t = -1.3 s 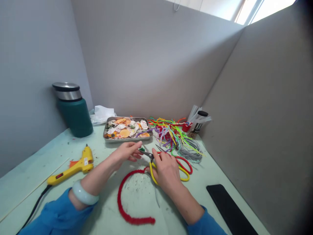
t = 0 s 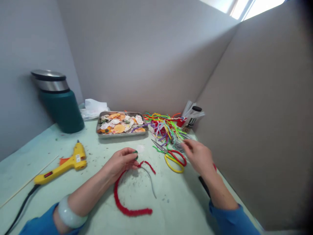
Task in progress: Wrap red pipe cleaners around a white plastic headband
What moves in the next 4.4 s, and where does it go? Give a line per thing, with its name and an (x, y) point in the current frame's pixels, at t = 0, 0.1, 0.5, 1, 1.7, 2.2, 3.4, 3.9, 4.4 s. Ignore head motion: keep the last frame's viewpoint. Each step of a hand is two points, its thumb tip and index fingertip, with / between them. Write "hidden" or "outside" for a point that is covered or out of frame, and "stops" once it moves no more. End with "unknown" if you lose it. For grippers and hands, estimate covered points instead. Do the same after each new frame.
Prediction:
left hand: (139, 156)/(135, 153) (138, 155)/(135, 153) (137, 152)/(135, 154) (138, 152)/(136, 153) (136, 154)/(135, 151) (137, 155)/(134, 153) (138, 154)/(135, 153) (137, 153)/(136, 156) (137, 154)/(136, 160)
right hand: (182, 146)/(182, 145) (156, 152)/(155, 150) (139, 155)/(137, 158) (140, 156)/(136, 155) (140, 156)/(137, 155) (140, 158)/(137, 157) (139, 156)/(137, 158) (139, 155)/(139, 159) (141, 158)/(139, 160)

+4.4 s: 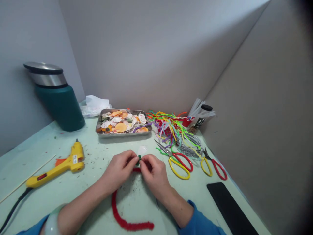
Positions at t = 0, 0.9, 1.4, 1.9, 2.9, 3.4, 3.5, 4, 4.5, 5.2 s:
headband wrapped in red pipe cleaner: (114, 196) (114, 196) (114, 196) (114, 196) (114, 196) (114, 196) (114, 196) (120, 168) (137, 141) (140, 137)
green felt leaf: (139, 158) (141, 156) (139, 158) (139, 158) (141, 160) (137, 163) (136, 162) (128, 159) (131, 156) (133, 155)
left hand: (139, 158)/(138, 164) (139, 156)/(139, 158) (139, 156)/(139, 159) (139, 154)/(138, 159) (141, 161)/(139, 163) (140, 156)/(136, 161) (139, 155)/(135, 160) (131, 155)/(128, 157) (132, 153)/(130, 155) (133, 152)/(131, 155)
right hand: (143, 162)/(141, 165) (139, 161)/(140, 163) (139, 163)/(139, 166) (139, 161)/(140, 163) (143, 157)/(143, 163) (139, 161)/(139, 164) (139, 162)/(139, 163) (150, 157)/(148, 157) (164, 145)/(165, 147) (159, 145)/(159, 146)

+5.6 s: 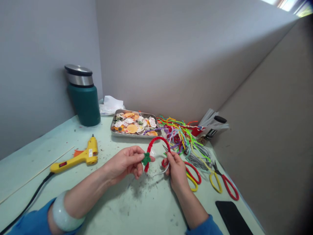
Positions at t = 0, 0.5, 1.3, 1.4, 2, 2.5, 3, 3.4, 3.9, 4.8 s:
headband wrapped in red pipe cleaner: (156, 139) (156, 139) (153, 142) (153, 142) (150, 143) (151, 144) (150, 145) (154, 152) (158, 154) (160, 153)
green felt leaf: (146, 159) (147, 156) (144, 152) (144, 152) (140, 149) (141, 149) (140, 149) (141, 151) stops
left hand: (147, 154)/(144, 157) (147, 151)/(143, 154) (144, 148)/(142, 151) (145, 148)/(142, 151) (142, 145)/(138, 146) (142, 144)/(139, 147) (142, 144)/(139, 144) (144, 147)/(143, 146) stops
right hand: (168, 152)/(166, 154) (167, 152)/(166, 154) (166, 154)/(165, 155) (166, 154)/(165, 155) (167, 154)/(163, 159) (166, 155)/(163, 162) (164, 155)/(162, 160) (165, 154)/(160, 155) (158, 153)/(160, 158) (158, 153)/(161, 158)

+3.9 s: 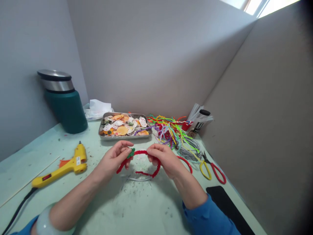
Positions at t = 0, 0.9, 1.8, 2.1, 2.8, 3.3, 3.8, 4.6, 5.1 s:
headband wrapped in red pipe cleaner: (140, 152) (140, 153) (138, 147) (138, 146) (137, 145) (136, 141) (133, 137) (135, 138) (138, 146)
green felt leaf: (131, 153) (131, 154) (126, 149) (125, 149) (125, 149) (121, 148) (118, 146) (123, 148) (123, 144)
left hand: (133, 148)/(133, 146) (134, 149)/(132, 148) (129, 146)/(127, 144) (128, 146)/(126, 144) (128, 147)/(126, 144) (124, 145)/(124, 143) (121, 144)/(120, 143) (123, 144)/(121, 144) (126, 141)/(123, 139)
right hand: (147, 151)/(149, 156) (147, 151)/(150, 156) (152, 151)/(151, 151) (152, 150)/(151, 151) (151, 150)/(152, 151) (152, 145)/(148, 148) (153, 149)/(149, 148) (154, 146)/(153, 146) (154, 150)/(155, 151)

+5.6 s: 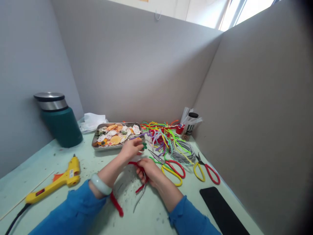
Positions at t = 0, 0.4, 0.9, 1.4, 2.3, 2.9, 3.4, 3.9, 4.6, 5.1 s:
headband wrapped in red pipe cleaner: (132, 163) (135, 162) (135, 173) (130, 168) (118, 176) stops
green felt leaf: (145, 146) (145, 150) (146, 156) (145, 152) stops
left hand: (145, 147)/(143, 143) (132, 160)/(134, 158) (130, 173)/(135, 172) (126, 168)/(131, 169) (105, 133)/(104, 133) (110, 128)/(108, 129) (107, 120)/(106, 121) (124, 130)/(127, 127) (115, 134)/(117, 134) (109, 136)/(109, 136)
right hand: (137, 163)/(137, 166) (137, 161)/(137, 164) (148, 157)/(146, 156) (129, 168)/(129, 172) (132, 165)/(131, 171) stops

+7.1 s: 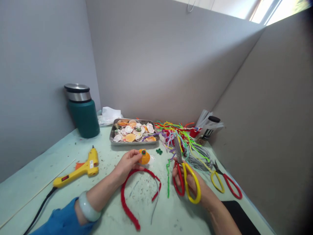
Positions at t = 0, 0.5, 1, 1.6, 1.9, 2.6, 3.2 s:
red and yellow scissors with long silver blades: (183, 170) (167, 177) (168, 177) (167, 180) (171, 179) (179, 176) (198, 176)
small dark green felt stem: (144, 152) (147, 155) (148, 155) (147, 154) (150, 151) (157, 157) (157, 157)
short green pipe cleaner: (168, 179) hidden hidden hidden (164, 186) stops
left hand: (144, 154)/(141, 156) (147, 155)/(147, 156) (149, 159)/(148, 157) (148, 159)/(145, 157) (149, 159)/(146, 157) (144, 155)/(143, 153) (143, 154)/(141, 152)
right hand: (186, 171)/(174, 163) (164, 180)/(164, 165) (163, 179)/(163, 165) (160, 182)/(159, 174) (161, 181)/(158, 176) (175, 178)/(177, 165) (165, 163)/(164, 161)

